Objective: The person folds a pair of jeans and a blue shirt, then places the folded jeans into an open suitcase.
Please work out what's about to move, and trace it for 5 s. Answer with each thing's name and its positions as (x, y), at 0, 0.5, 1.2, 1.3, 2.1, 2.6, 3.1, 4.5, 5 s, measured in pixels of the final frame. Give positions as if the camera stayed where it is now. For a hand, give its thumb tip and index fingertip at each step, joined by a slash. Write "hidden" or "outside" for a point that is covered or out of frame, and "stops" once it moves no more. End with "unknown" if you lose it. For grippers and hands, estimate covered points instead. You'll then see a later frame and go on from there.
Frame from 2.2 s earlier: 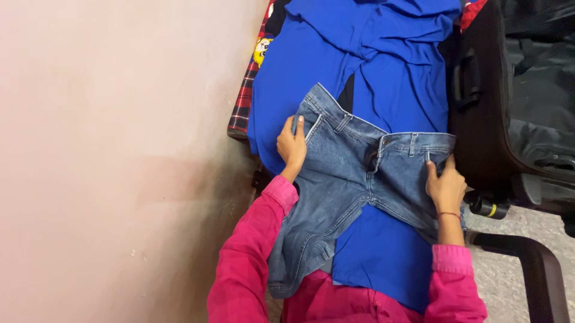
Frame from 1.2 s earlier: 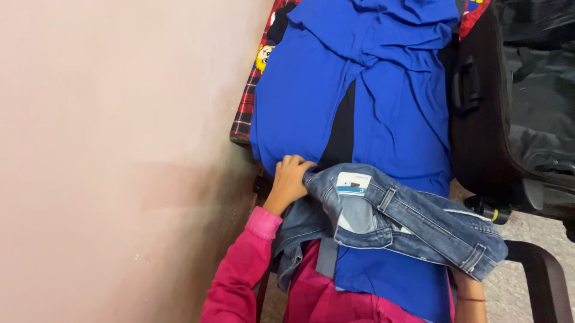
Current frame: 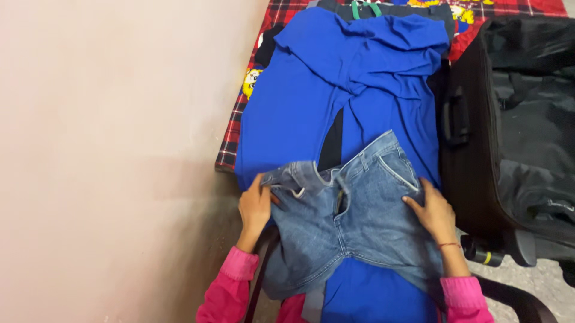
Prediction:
blue denim jeans: (349, 229) (365, 201) (343, 100) (343, 103) (320, 127) (314, 135) (308, 144) (325, 166) (322, 154)
left hand: (265, 182)/(268, 175) (264, 137)/(269, 137) (309, 96)/(292, 72) (302, 120)/(290, 101) (300, 177)/(287, 156) (278, 180)/(267, 148) (271, 152)/(255, 134) (283, 222)/(301, 216) (330, 263)/(335, 250)
right hand: (404, 197)/(423, 176) (495, 173)/(484, 160) (408, 84)/(429, 51) (397, 120)/(412, 98) (333, 239)/(338, 226) (288, 239)/(299, 240) (348, 215)/(341, 208) (368, 286)/(362, 240) (371, 271)/(374, 227)

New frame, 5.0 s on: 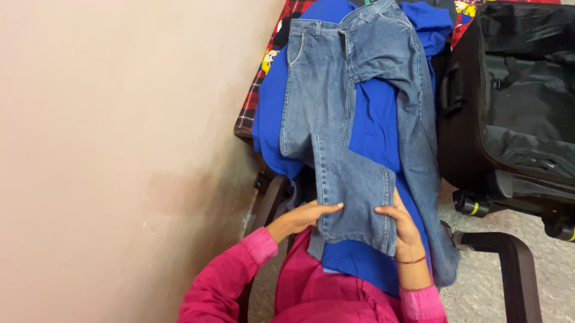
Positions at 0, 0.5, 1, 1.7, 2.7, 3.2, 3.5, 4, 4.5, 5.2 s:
left hand: (340, 205)/(343, 202) (342, 215)/(346, 213) (339, 223)/(315, 229) (338, 224)/(314, 231) (335, 236)/(322, 236) (329, 208)/(336, 194) (322, 200)/(327, 179) (355, 249)/(361, 225) (347, 246)/(362, 219) (348, 223)/(354, 216)
right hand: (376, 210)/(379, 177) (370, 217)/(384, 203) (434, 222)/(447, 217) (443, 223)/(451, 227) (398, 266)/(421, 273) (405, 278)/(424, 260) (480, 241)/(493, 232) (357, 247)/(361, 220) (353, 254)/(360, 236) (344, 262)/(345, 253)

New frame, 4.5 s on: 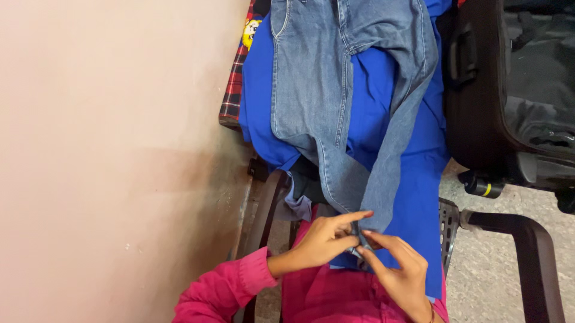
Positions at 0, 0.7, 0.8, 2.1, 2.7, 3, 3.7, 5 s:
blue denim jeans: (331, 97) (333, 98) (336, 97) (302, 118) (301, 120) (306, 125) (370, 82) (323, 111)
left hand: (355, 241)/(370, 211) (355, 216)/(360, 207) (365, 200)/(367, 186) (254, 119)/(250, 123) (275, 115)/(271, 127) (273, 121)/(269, 130) (334, 43)/(331, 57) (285, 89)/(285, 95)
right hand: (361, 249)/(369, 231) (352, 258)/(353, 249) (349, 265)/(348, 254) (325, 269)/(323, 258) (402, 275)/(402, 268) (368, 294)/(349, 275) unknown

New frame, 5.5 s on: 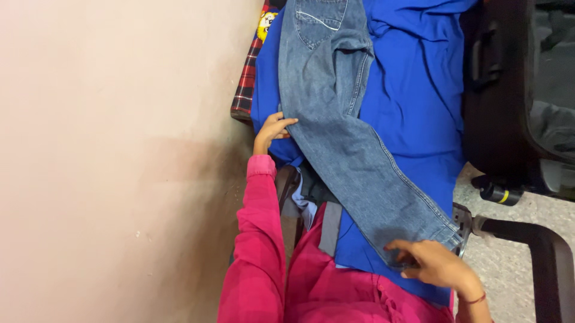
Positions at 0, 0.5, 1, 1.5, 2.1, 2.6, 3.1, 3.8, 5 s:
blue denim jeans: (328, 121) (330, 124) (325, 124) (329, 124) (328, 125) (337, 117) (341, 116) (345, 110) (348, 112)
left hand: (295, 119)/(294, 119) (296, 121)/(295, 119) (296, 124)/(295, 119) (293, 127)/(295, 117) (292, 120)/(292, 115) (304, 104)/(297, 115) (316, 103)/(311, 111) (317, 105)/(313, 111) (314, 103)/(312, 103)
right hand: (403, 273)/(385, 245) (386, 142)/(391, 130) (348, 124)/(350, 125) (365, 108)/(365, 112) (343, 97)/(349, 106) (372, 69)/(370, 64) (353, 61)/(353, 72) (361, 34)/(357, 41) (385, 99)/(389, 101)

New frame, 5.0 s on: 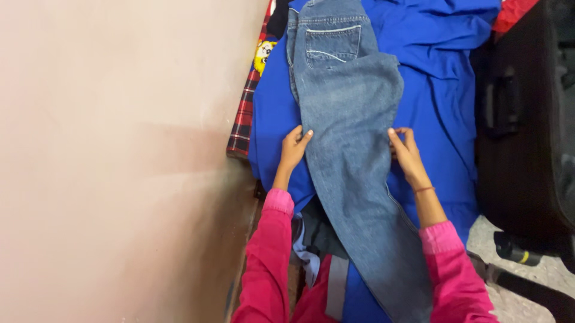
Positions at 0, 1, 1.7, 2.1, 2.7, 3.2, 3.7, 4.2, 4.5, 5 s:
blue denim jeans: (349, 144) (352, 159) (348, 158) (347, 156) (348, 159) (350, 165) (353, 172) (350, 183) (350, 180) (350, 185)
left hand: (311, 132)/(309, 130) (319, 144)/(290, 117) (403, 294)/(426, 257) outside/(431, 293) (394, 296)/(431, 300) (374, 288)/(369, 276) (342, 263)/(350, 263) (346, 289)/(329, 295) (332, 273)/(314, 264) (334, 290)/(335, 249)
right hand: (389, 133)/(394, 132) (454, 256)/(460, 246) (466, 289)/(463, 282) (466, 289)/(464, 289) (462, 291)/(462, 277) (440, 293)/(442, 253) (408, 262)/(399, 266) (417, 274)/(411, 274) (408, 272)/(408, 266) (390, 283)/(398, 261)

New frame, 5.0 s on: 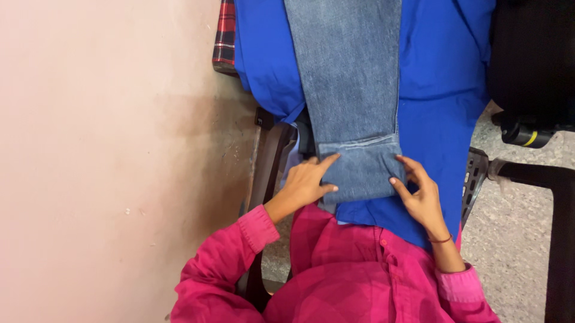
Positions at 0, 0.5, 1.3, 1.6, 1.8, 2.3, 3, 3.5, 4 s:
blue denim jeans: (349, 83) (351, 87) (351, 78) (350, 81) (358, 85) (359, 91) (345, 75) (339, 72) (337, 69)
left hand: (336, 190)/(335, 153) (346, 208)/(351, 178) (352, 208)/(363, 188) (361, 224)/(375, 205) (365, 235)/(381, 216) (345, 71)/(340, 60) outside outside (272, 5)/(265, 12)
right hand: (391, 179)/(400, 156) (391, 178)/(389, 158) (427, 173)/(446, 144) (410, 177)/(427, 147) (418, 200)/(411, 177) (425, 182)/(401, 179) (381, 207)/(379, 195) (377, 188)/(376, 177) (379, 183)/(375, 169)

